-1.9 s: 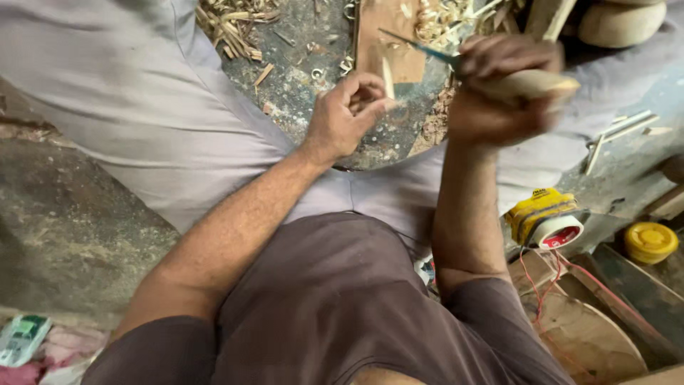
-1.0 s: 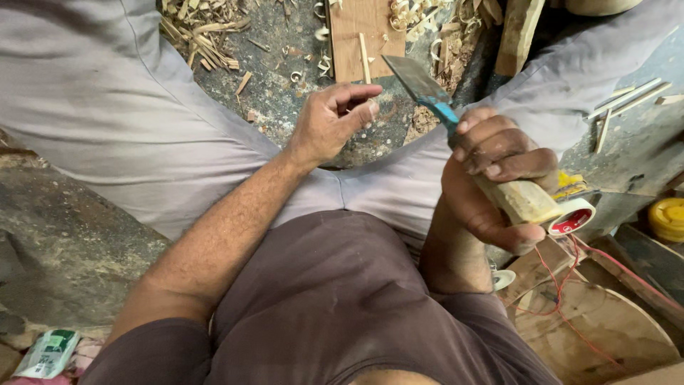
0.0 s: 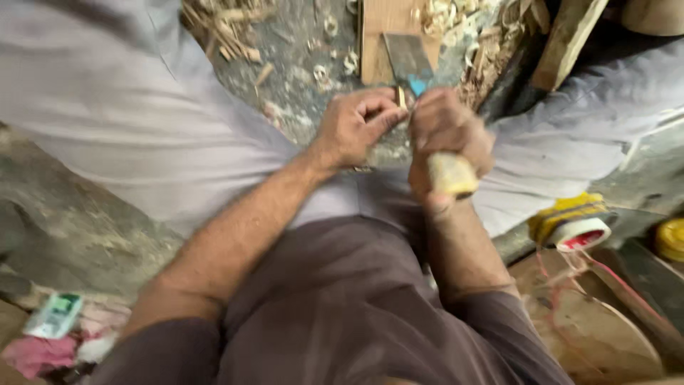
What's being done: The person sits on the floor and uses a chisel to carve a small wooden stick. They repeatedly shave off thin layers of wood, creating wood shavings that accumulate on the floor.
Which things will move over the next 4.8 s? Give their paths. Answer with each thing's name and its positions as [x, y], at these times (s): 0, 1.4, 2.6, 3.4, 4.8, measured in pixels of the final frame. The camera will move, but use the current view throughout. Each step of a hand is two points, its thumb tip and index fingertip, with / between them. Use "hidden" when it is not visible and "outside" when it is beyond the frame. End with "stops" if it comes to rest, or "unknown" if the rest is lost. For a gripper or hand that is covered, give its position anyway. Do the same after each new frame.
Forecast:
wide chisel with blue neck and wooden handle: [425, 105] [501, 49] [483, 68] [481, 102] [533, 151]
small pale wooden stick: [401, 96] [355, 6] [602, 142] stops
left hand: [401, 111]/[397, 116] [365, 51]/[361, 19] [496, 62]/[505, 38] outside [389, 96]/[392, 71]
right hand: [441, 216]/[427, 156] [593, 87]/[564, 53] [536, 72]/[509, 37] [496, 137]/[485, 89] [598, 259]/[571, 191]

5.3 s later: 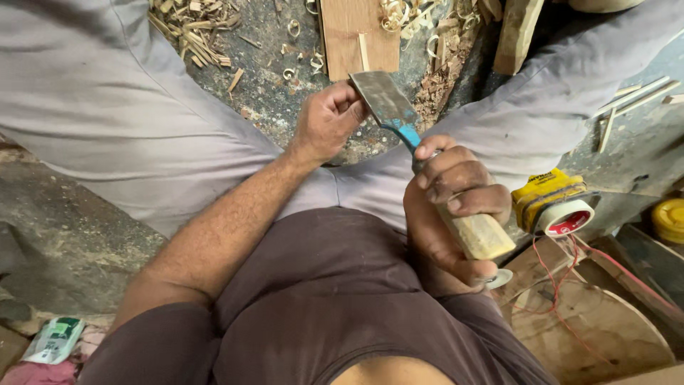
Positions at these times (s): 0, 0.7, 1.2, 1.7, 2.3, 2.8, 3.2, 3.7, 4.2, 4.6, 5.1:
wide chisel with blue neck and wooden handle: [423, 155] [373, 89] [516, 104] [478, 108] [470, 112] [474, 126] [439, 124] [400, 125] [519, 134] [462, 164] [423, 176]
small pale wooden stick: [364, 59] [345, 72] [333, 80] [342, 75] [354, 77] [385, 65] [377, 60] [370, 59] [364, 58] stops
left hand: [370, 102]/[374, 101] [384, 104]/[375, 106] [328, 52]/[337, 43] [345, 88]/[333, 43] [352, 71]/[360, 54] [361, 73]/[375, 53] [368, 74]/[365, 62] [372, 137]/[391, 114] [372, 70]/[379, 58] [363, 91]/[357, 97] [366, 99]/[373, 105]
right hand: [498, 281]/[460, 212] [402, 146]/[396, 97] [638, 153]/[588, 102] [560, 142]/[519, 107] [554, 146]/[513, 110] [531, 201]/[505, 144] [399, 110]/[421, 77] [372, 123]/[381, 108] [584, 152]/[590, 140] [537, 270]/[500, 209] [472, 267]/[449, 228]

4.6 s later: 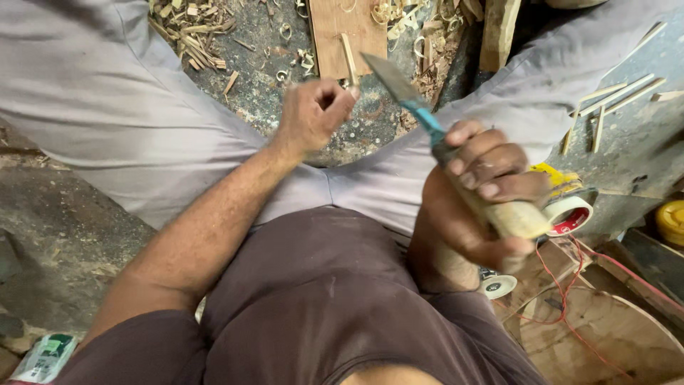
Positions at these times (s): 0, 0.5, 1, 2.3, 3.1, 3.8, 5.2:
wide chisel with blue neck and wooden handle: [447, 148] [409, 160] [410, 150] [433, 66] [391, 130] [373, 90] [393, 146]
small pale wooden stick: [349, 62] [352, 62] [350, 63] [353, 73] [343, 51] [354, 87] [354, 57]
left hand: [354, 93]/[349, 101] [356, 99]/[364, 106] [351, 105]/[360, 113] [356, 99]/[356, 115] [343, 94]/[359, 101] [350, 104]/[362, 111] [357, 101]/[364, 113]
right hand: [526, 248]/[488, 192] [459, 243]/[437, 211] [437, 197]/[426, 202] [458, 94]/[432, 70] [428, 204]/[417, 183] [386, 133]/[382, 99] [392, 158]/[391, 151]

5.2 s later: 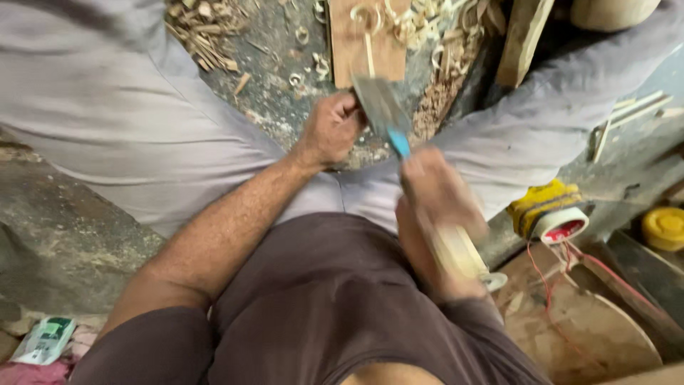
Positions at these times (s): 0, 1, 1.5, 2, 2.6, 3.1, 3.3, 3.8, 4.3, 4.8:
wide chisel with blue neck and wooden handle: [411, 166] [420, 119] [405, 115] [483, 122] [444, 166] [418, 162] [417, 147] [436, 67] [481, 124] [413, 115]
small pale wooden stick: [370, 60] [367, 78] [369, 97] [371, 69] [374, 64] [374, 56] [373, 54] [374, 67] [375, 61] [385, 94]
left hand: [371, 106]/[377, 117] [368, 105]/[375, 109] [368, 106]/[374, 111] [372, 102]/[375, 98] [378, 104]/[373, 107] [375, 102]/[370, 116] [372, 106]/[366, 114] [373, 92]/[368, 95] [373, 102]/[382, 84] [385, 108]/[380, 113]
right hand: [412, 180]/[408, 168] [434, 186]/[415, 151] [419, 153]/[405, 120] [528, 205]/[495, 138] [505, 277]/[465, 214] [408, 152]/[417, 156] [433, 210]/[417, 191] [488, 126]/[454, 83] [543, 219]/[503, 159] [439, 190]/[429, 155]

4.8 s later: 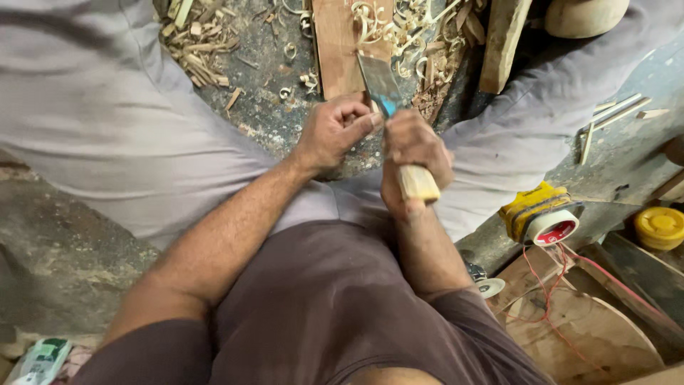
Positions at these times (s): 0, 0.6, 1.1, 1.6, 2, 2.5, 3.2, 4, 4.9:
wide chisel with blue neck and wooden handle: [397, 123] [385, 93] [385, 103] [400, 146] [381, 109] [395, 179] [450, 80] [362, 115] [408, 181]
small pale wooden stick: [373, 104] [371, 104] [371, 103] [365, 86] [362, 96] [359, 70] [363, 79] hidden [360, 67]
left hand: [374, 117]/[369, 122] [373, 122]/[367, 127] [373, 120]/[366, 121] [372, 124]/[364, 132] [362, 112]/[359, 121] [360, 118]/[374, 127] [365, 108]/[375, 120] [362, 114]/[368, 114] [365, 108]/[367, 119]
right hand: [423, 193]/[414, 160] [434, 180]/[410, 139] [423, 181]/[407, 137] [439, 232]/[417, 179] [427, 171]/[410, 124] [405, 215]/[401, 194] [545, 115]/[500, 76] [386, 184]/[371, 136] [431, 234]/[419, 193]

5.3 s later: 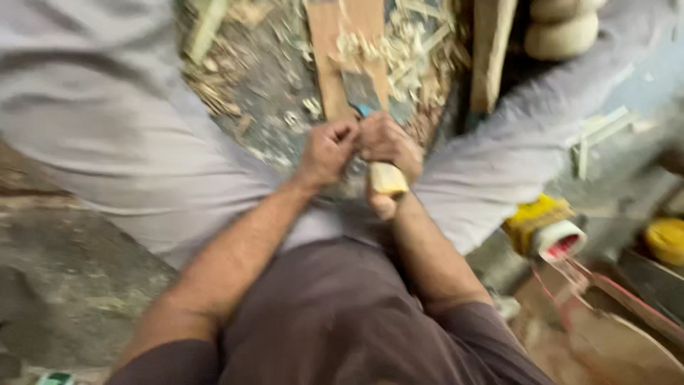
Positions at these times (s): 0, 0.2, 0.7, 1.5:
wide chisel with blue neck and wooden handle: [372, 128] [408, 104] [459, 29] [464, 52]
small pale wooden stick: [361, 108] [362, 113] [355, 96] [400, 141]
left hand: [362, 131]/[360, 138] [363, 128]/[360, 129] [346, 140]/[344, 126] [412, 140]/[416, 126]
right hand: [387, 186]/[374, 149] [455, 124]/[426, 82] [551, 12]/outside [582, 131]/[561, 130]

